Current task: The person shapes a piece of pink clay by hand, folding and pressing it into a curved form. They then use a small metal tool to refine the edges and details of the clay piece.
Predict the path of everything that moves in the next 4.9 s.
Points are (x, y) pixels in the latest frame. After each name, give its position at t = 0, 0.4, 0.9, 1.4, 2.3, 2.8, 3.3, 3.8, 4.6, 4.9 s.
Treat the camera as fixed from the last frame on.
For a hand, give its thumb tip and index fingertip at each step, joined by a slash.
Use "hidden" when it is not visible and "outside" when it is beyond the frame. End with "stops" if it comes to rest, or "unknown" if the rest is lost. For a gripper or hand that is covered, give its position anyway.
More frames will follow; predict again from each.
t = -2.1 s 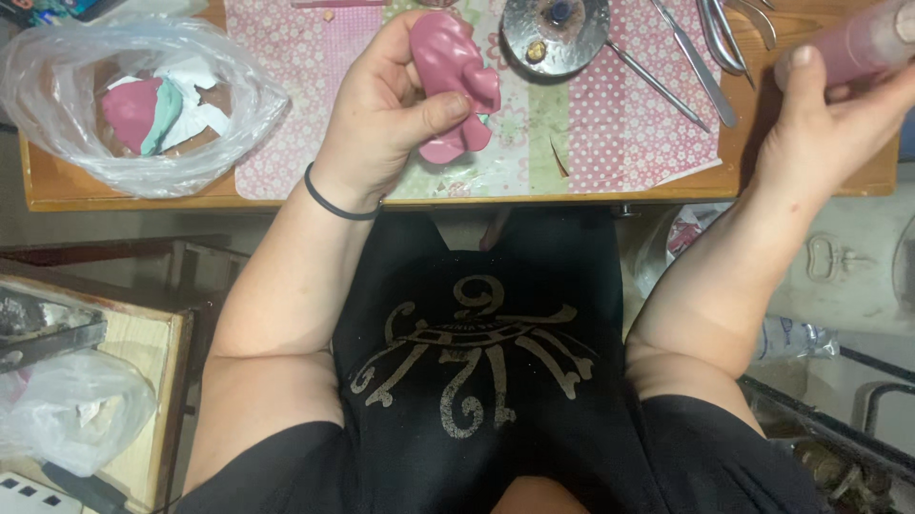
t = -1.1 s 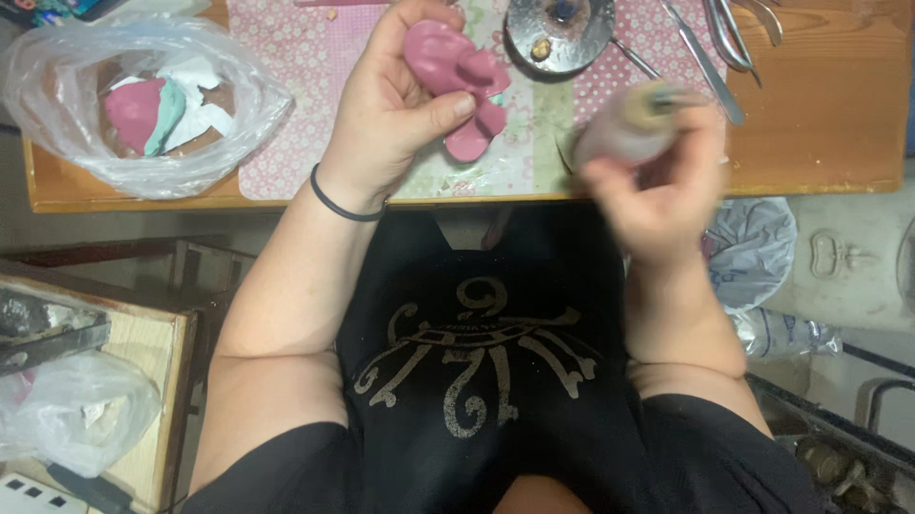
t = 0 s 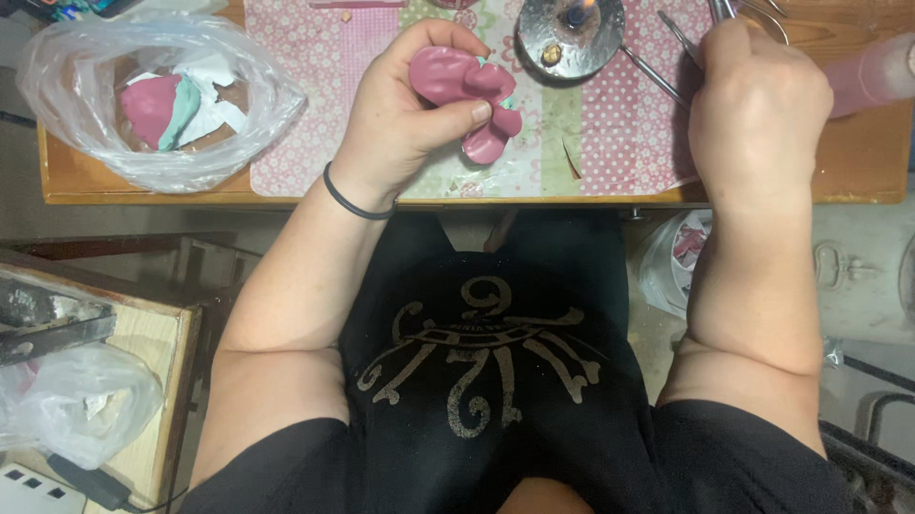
pink wax piece on teal dental model: (467, 94) (462, 95) (462, 97) (457, 101) (456, 100) (458, 96) (463, 102) (429, 67) (420, 70) (469, 86)
flat-handled metal scalpel: (682, 40) (714, 95) (605, 168) (574, 164) (571, 162) (579, 166) (607, 159) (624, 160) (784, 252) (825, 275)
left hand: (493, 108)/(480, 60) (489, 108)/(478, 58) (484, 115)/(473, 67) (487, 121)/(471, 68) (482, 113)/(463, 62) (484, 110)/(460, 56) (490, 121)/(472, 65) (455, 77)/(426, 25) (442, 82)/(403, 21) (488, 104)/(464, 39)
right hand: (729, 82)/(727, 71) (760, 64)/(733, 15) (567, 143)/(574, 96) (518, 136)/(557, 140) (516, 131)/(554, 146) (534, 137)/(563, 148) (574, 135)/(603, 139) (603, 119)/(578, 106) (507, 129)/(523, 131) (861, 226)/(865, 253)

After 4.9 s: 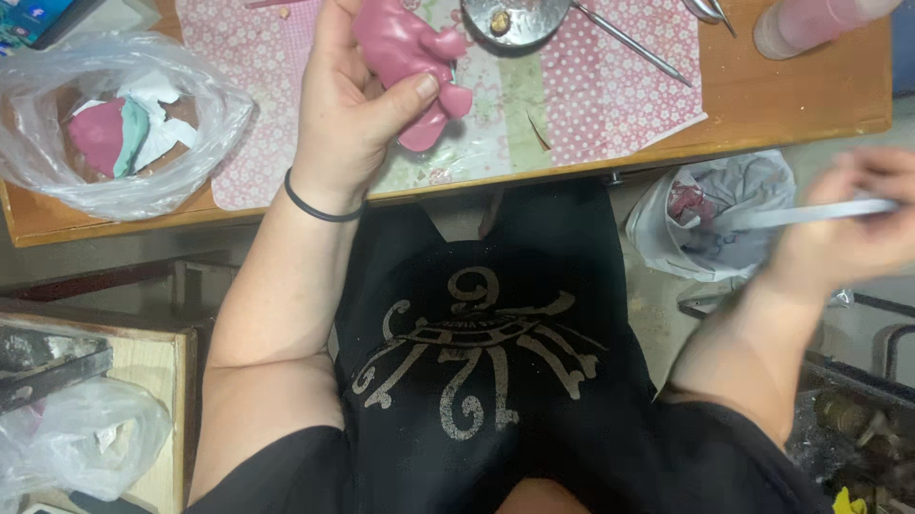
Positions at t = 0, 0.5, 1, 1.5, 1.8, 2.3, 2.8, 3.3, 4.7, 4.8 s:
pink wax piece on teal dental model: (412, 64) (438, 69) (442, 85) (442, 84) (442, 88) (451, 104) (444, 105) (446, 112) stops
alcohol torch bottle with pink liquid: (821, 19) (821, 19) (752, 41) (548, 123) (541, 128) outside outside stops
flat-handled metal scalpel: (815, 214) (849, 145) (764, 119) (606, 167) (599, 173) (831, 50) (721, 151) (577, 143) (569, 159) (571, 159)
left hand: (435, 81)/(398, 14) (448, 96)/(442, 8) (454, 102)/(461, 26) (428, 92)/(446, 14) (419, 90)/(446, 17) (451, 111)/(466, 58) (456, 118)/(462, 71) (459, 123)/(461, 73) (454, 129)/(460, 75) (452, 131)/(463, 79)
right hand: (849, 158)/(855, 186) (859, 62)/(899, 30) (723, 67)/(801, 73) (536, 159)/(608, 133) (533, 164)/(603, 142) (789, 16)/(869, 25) (709, 108)/(663, 83) (514, 138)/(547, 129) (524, 158)/(549, 150) (525, 161)/(552, 151)

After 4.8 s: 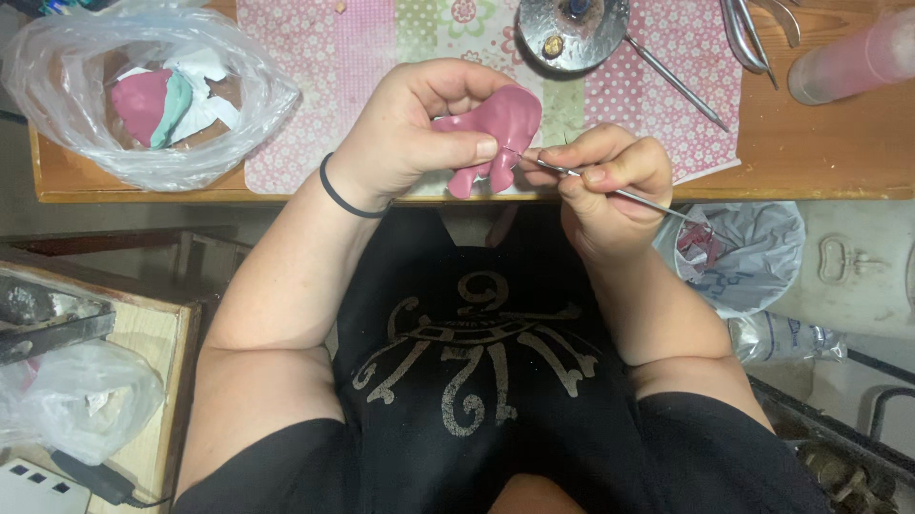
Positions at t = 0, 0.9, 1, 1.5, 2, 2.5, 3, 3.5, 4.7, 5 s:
pink wax piece on teal dental model: (495, 131) (493, 99) (496, 100) (499, 119) (505, 129) (515, 124) (497, 121) (488, 119) (483, 131) (484, 125)
alcohol torch bottle with pink liquid: (856, 64) (870, 64) (858, 57) (578, 136) (592, 142) (874, 73) (864, 65) stops
flat-handled metal scalpel: (612, 190) (874, 137) (864, 127) (635, 191) (645, 201) (876, 155) (829, 221) (583, 160) (575, 161) (579, 169)
left hand: (498, 146)/(515, 97) (505, 116)/(513, 73) (505, 125)/(518, 71) (497, 142)/(503, 19) (503, 152)/(504, 27) (521, 148)/(530, 96) (508, 121)/(510, 97) (502, 116)/(510, 80) (497, 132)/(501, 100) (499, 127)/(497, 98)
right hand: (565, 185)/(594, 180) (845, 70)/(907, 87) (832, 72)/(899, 84) (563, 179)/(636, 161) (577, 177)/(648, 171) (834, 87)/outside (830, 180)/(794, 116) (533, 132)/(559, 135) (535, 145)/(570, 156) (536, 143)/(568, 154)

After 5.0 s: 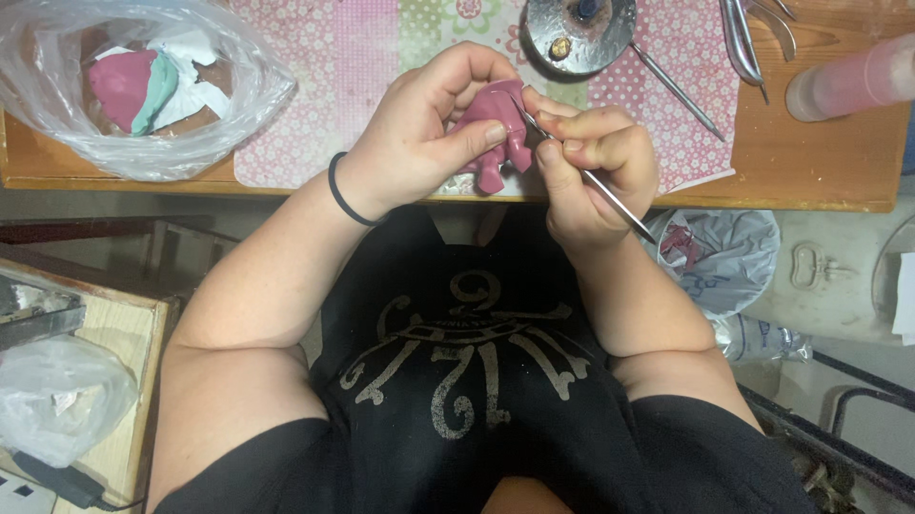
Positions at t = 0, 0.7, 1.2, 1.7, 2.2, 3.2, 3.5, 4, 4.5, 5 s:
pink wax piece on teal dental model: (496, 126) (495, 122) (498, 126) (498, 121) (514, 157) (545, 123) (539, 103) (515, 96) stops
alcohol torch bottle with pink liquid: (855, 83) (855, 83) (855, 83) (855, 83) (855, 83) (855, 83) (855, 83) (865, 88) (557, 177) (584, 163)
flat-handled metal scalpel: (589, 174) (604, 185) (618, 178) (649, 178) (623, 182) (644, 191) (741, 202) (859, 149) (607, 213) (627, 207)
left hand: (512, 128)/(510, 98) (510, 125)/(509, 93) (511, 127)/(515, 97) (511, 122)/(499, 83) (507, 157)/(532, 101) (537, 109)/(550, 99) (525, 80)/(543, 81) (491, 71)/(505, 77) (502, 61)/(507, 85) (507, 61)/(497, 91)
right hand: (546, 146)/(579, 158) (560, 153)/(581, 156) (570, 149)/(589, 152) (599, 142)/(630, 156) (548, 157)/(604, 146) (587, 149)/(638, 162) (728, 125)/(694, 121) (840, 88)/(908, 114) (527, 213)/(611, 189) (550, 188)/(632, 186)

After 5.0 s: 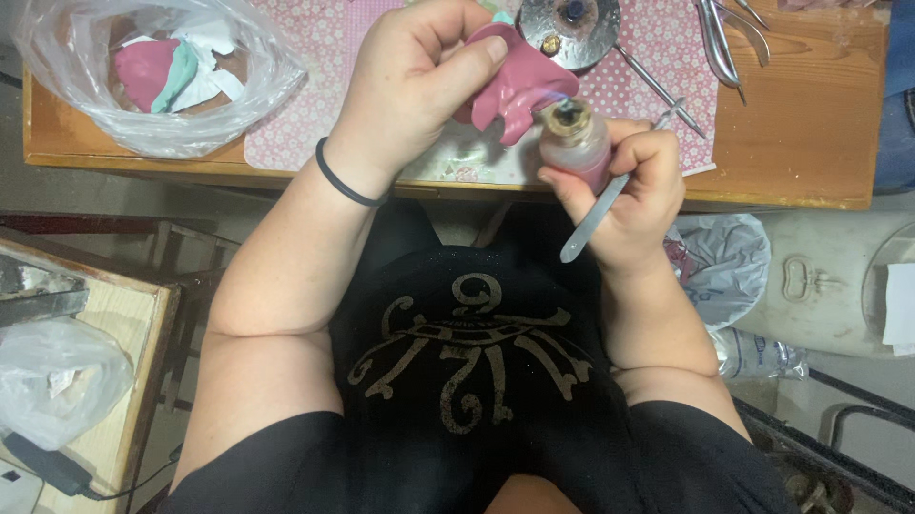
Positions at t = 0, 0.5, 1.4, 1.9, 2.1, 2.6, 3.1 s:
pink wax piece on teal dental model: (515, 80) (513, 85) (492, 99) (486, 98) stops
alcohol torch bottle with pink liquid: (575, 146) (658, 131) (800, 84) stops
flat-handled metal scalpel: (615, 188) (700, 179) (668, 149) (564, 160) (555, 157) (560, 152) (566, 146)
left hand: (504, 45)/(495, 73) (499, 40)/(505, 51) (476, 93)/(493, 77) (480, 96)/(492, 89) (484, 99)/(496, 88) (476, 96)/(495, 90) (477, 97)/(491, 94)
right hand: (543, 171)/(620, 168) (622, 156)/(704, 156) (632, 128)/(625, 125) (505, 145)/(528, 148) (501, 145)/(524, 149) (504, 139)/(528, 146) (518, 134)/(541, 144)

